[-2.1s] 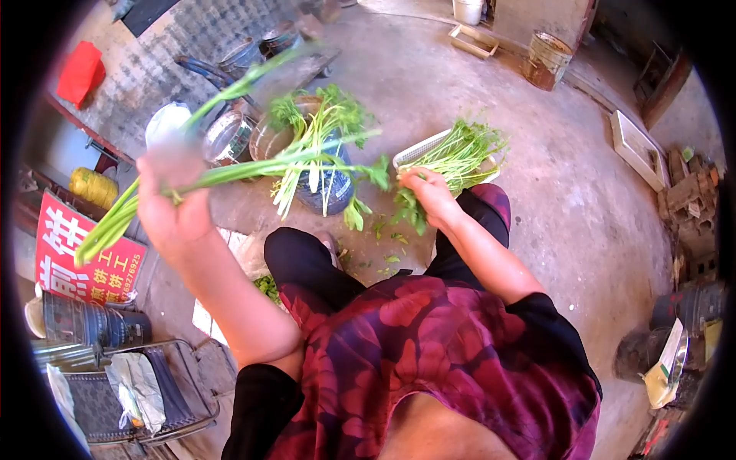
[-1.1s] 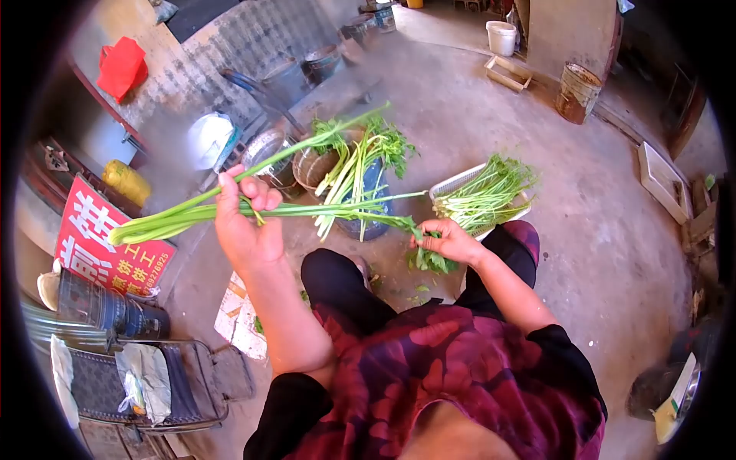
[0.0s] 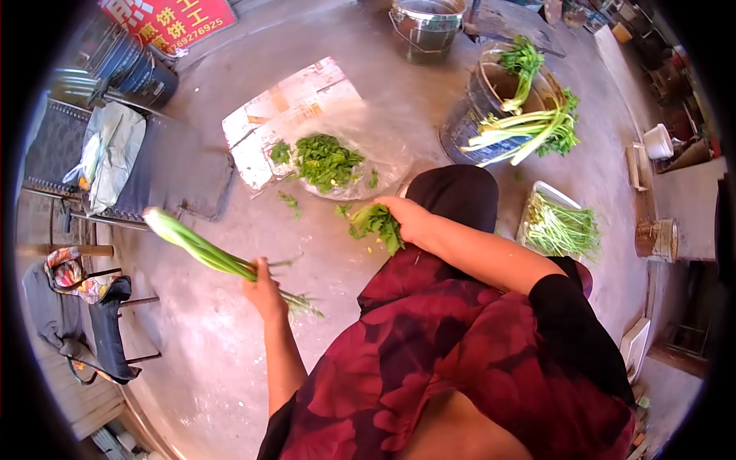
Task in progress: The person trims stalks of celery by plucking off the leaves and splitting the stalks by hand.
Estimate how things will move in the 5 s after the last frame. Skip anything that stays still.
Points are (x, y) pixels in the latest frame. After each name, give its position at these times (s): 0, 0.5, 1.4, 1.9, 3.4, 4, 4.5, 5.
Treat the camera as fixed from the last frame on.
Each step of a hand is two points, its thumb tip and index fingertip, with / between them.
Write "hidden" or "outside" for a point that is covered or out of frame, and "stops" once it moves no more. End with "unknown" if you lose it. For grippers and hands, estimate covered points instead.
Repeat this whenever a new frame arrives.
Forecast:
trimmed celery stalk bunch: (230, 263) (281, 213) (699, 320) (625, 289) (598, 289) (607, 293) (596, 288) (586, 284)
handful of celery leaves: (377, 223) (323, 148) hidden hidden hidden hidden hidden hidden
left hand: (261, 258)/(263, 260) (309, 226)/(313, 227) (678, 317)/(698, 288) (634, 273)/(637, 261) (618, 268)/(620, 260) (628, 273)/(631, 254) (613, 272)/(610, 263) (600, 277)/(596, 273)
right hand: (371, 193)/(361, 205) (370, 143)/(368, 153) unknown

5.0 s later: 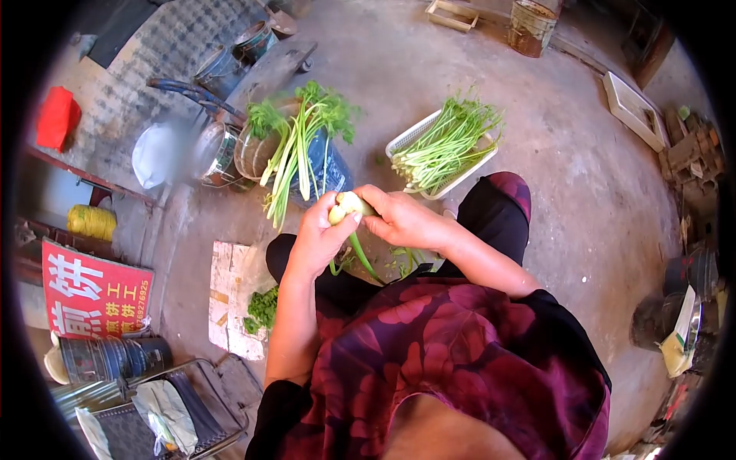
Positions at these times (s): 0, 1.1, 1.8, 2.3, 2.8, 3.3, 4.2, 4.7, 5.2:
trimmed celery stalk bunch: (359, 230) (346, 216) (360, 234) (352, 245) (347, 221) (358, 229) (391, 238) (313, 203) (289, 217)
left hand: (359, 211)/(353, 213) (334, 181)/(333, 181) (350, 202)/(345, 191) (347, 208)/(342, 205) (330, 178)/(326, 176) (358, 196)/(346, 188) (412, 224)/(407, 214) (269, 174)/(273, 164) (267, 188)/(271, 177)
right hand: (367, 221)/(354, 197) (341, 187)/(335, 173) (353, 208)/(343, 190) (378, 171)/(376, 157) (346, 184)/(339, 170) (351, 189)/(353, 180) (397, 178)/(420, 208) (411, 204)/(409, 204) (368, 205)/(372, 194)

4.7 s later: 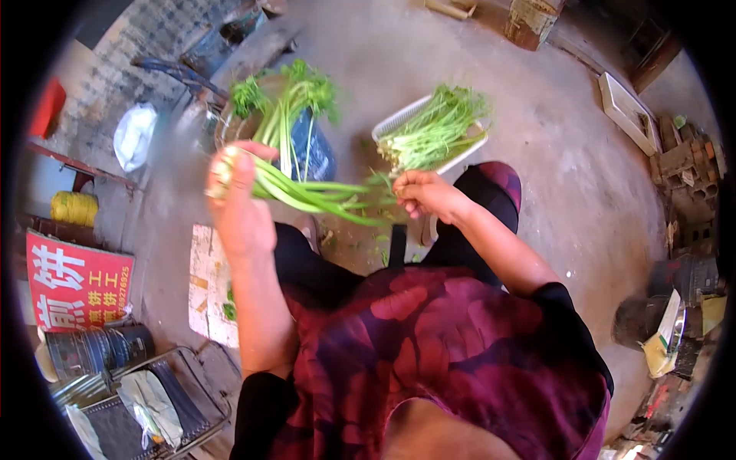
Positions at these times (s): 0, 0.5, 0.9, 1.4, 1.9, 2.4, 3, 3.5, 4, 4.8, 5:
trimmed celery stalk bunch: (293, 191) (267, 206) (293, 218) (276, 220) (301, 182) (391, 98) (413, 125) (419, 122) hidden hidden hidden
small celery leaf sprig: hidden hidden hidden hidden hidden hidden hidden hidden (385, 137) (366, 96) (344, 121)
left hand: (245, 156)/(250, 145) (243, 171)/(248, 159) (285, 175)/(280, 173) (258, 174)/(255, 181) (303, 164)/(289, 160) (350, 151)/(346, 142) (354, 176)/(351, 170) (350, 176)/(347, 172) (344, 176)/(341, 168) (336, 171)/(333, 169) (341, 171)/(338, 174)
right hand: (399, 192)/(397, 191) (353, 191)/(357, 179) (318, 198)/(326, 194) (321, 199)/(326, 186) (311, 200)/(315, 139) (388, 108)/(383, 103) (407, 132)/(401, 129) (402, 130)/(397, 124) (389, 128)/(394, 129) (367, 101)/(363, 102) (351, 117)/(349, 117)

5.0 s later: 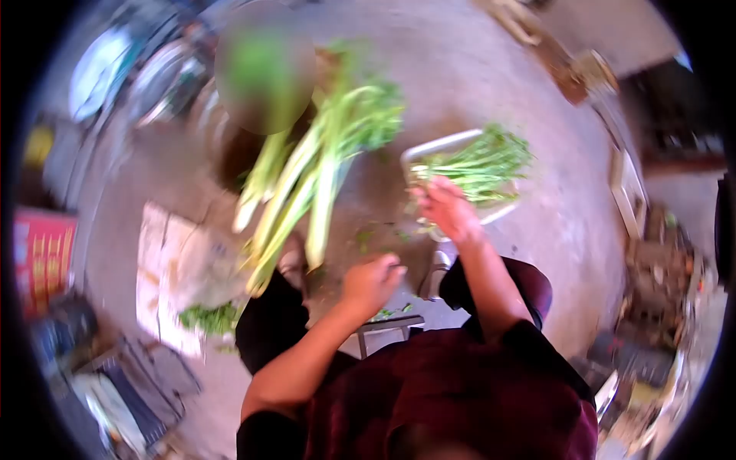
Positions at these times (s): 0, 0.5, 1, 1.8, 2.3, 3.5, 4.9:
leafy celery bunch: (320, 167) (320, 167) (320, 167) (317, 185) (324, 189) (344, 188) (565, 230)
small celery leaf sprig: (419, 184) (160, 400) hidden hidden hidden hidden hidden
left hand: (403, 271)/(393, 266) (399, 285)/(397, 277) (390, 290)/(382, 274) (383, 292)/(371, 283) (368, 274)/(360, 266) (326, 247)/(316, 230) (377, 261)/(376, 260)
right hand: (431, 183)/(428, 182) (180, 393)/(155, 378) (333, 146)/(308, 111) (311, 224)/(288, 221) (310, 207)/(278, 208) (351, 224)/(317, 209) (606, 245)/(608, 217)

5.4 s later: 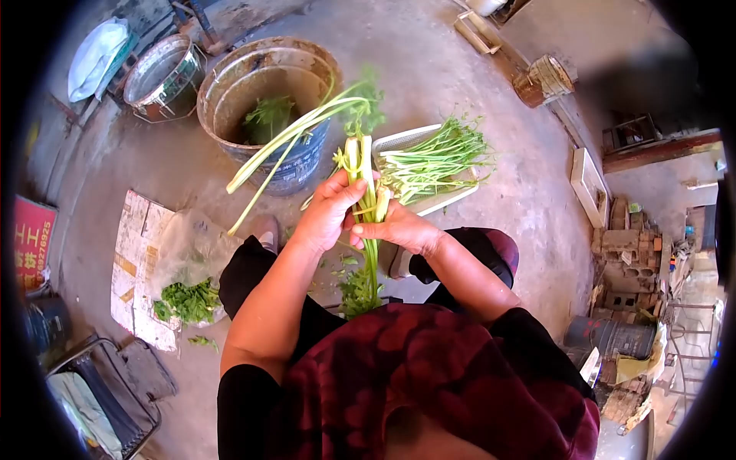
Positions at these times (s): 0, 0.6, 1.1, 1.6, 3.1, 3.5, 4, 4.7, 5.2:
leafy celery bunch: (366, 219) (394, 212) (385, 271) (473, 329) (490, 375) (479, 409) (531, 432) (510, 432) (519, 447)
left hand: (360, 182)/(375, 175) (349, 177)/(339, 165) (393, 231)/(369, 186) (513, 326)/(508, 258) (515, 426)/(521, 372) outside/(518, 450) outside (551, 452)/(548, 412) outside
right hand: (357, 228)/(350, 223) (384, 207)/(377, 212) (431, 238)/(415, 221) (466, 326)/(444, 287) (494, 313)/(508, 315) (478, 355)/(511, 322) (534, 394)/(540, 361) (544, 338)/(545, 332) (565, 318)/(560, 322)

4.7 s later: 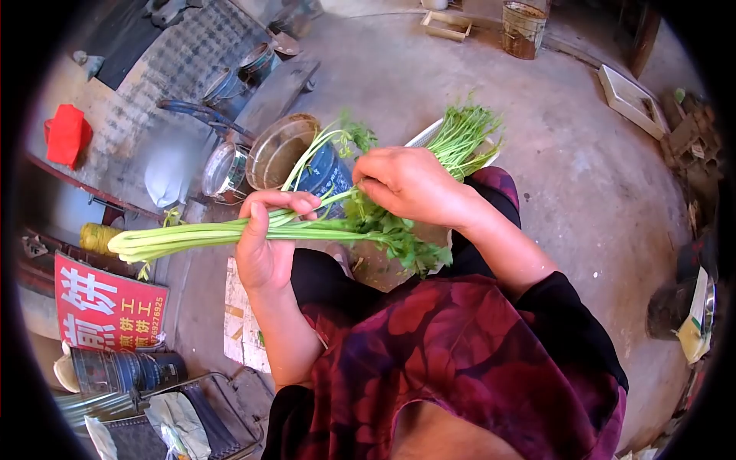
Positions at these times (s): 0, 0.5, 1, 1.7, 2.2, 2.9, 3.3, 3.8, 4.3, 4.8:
leafy celery bunch: (282, 228) (277, 234) (281, 228) (254, 245) (268, 240) (265, 246) (266, 236) (253, 227) (258, 234) (242, 246)
left hand: (246, 203)/(282, 198) (204, 206)/(241, 218) (223, 195)/(256, 206) (168, 232)/(205, 238) (173, 223)/(203, 234) (180, 227)/(219, 239) (206, 208)/(247, 220) (181, 207)/(220, 210) (184, 210)/(224, 216) (138, 244)/(169, 253)
right hand: (369, 184)/(366, 179) (382, 161)/(368, 163) (347, 212)/(342, 200) (398, 164)/(386, 169) (350, 206)/(356, 211) (346, 194)/(332, 200) (350, 187)/(351, 198) (399, 178)/(386, 176) (373, 204)/(370, 209) (426, 168)/(421, 166)

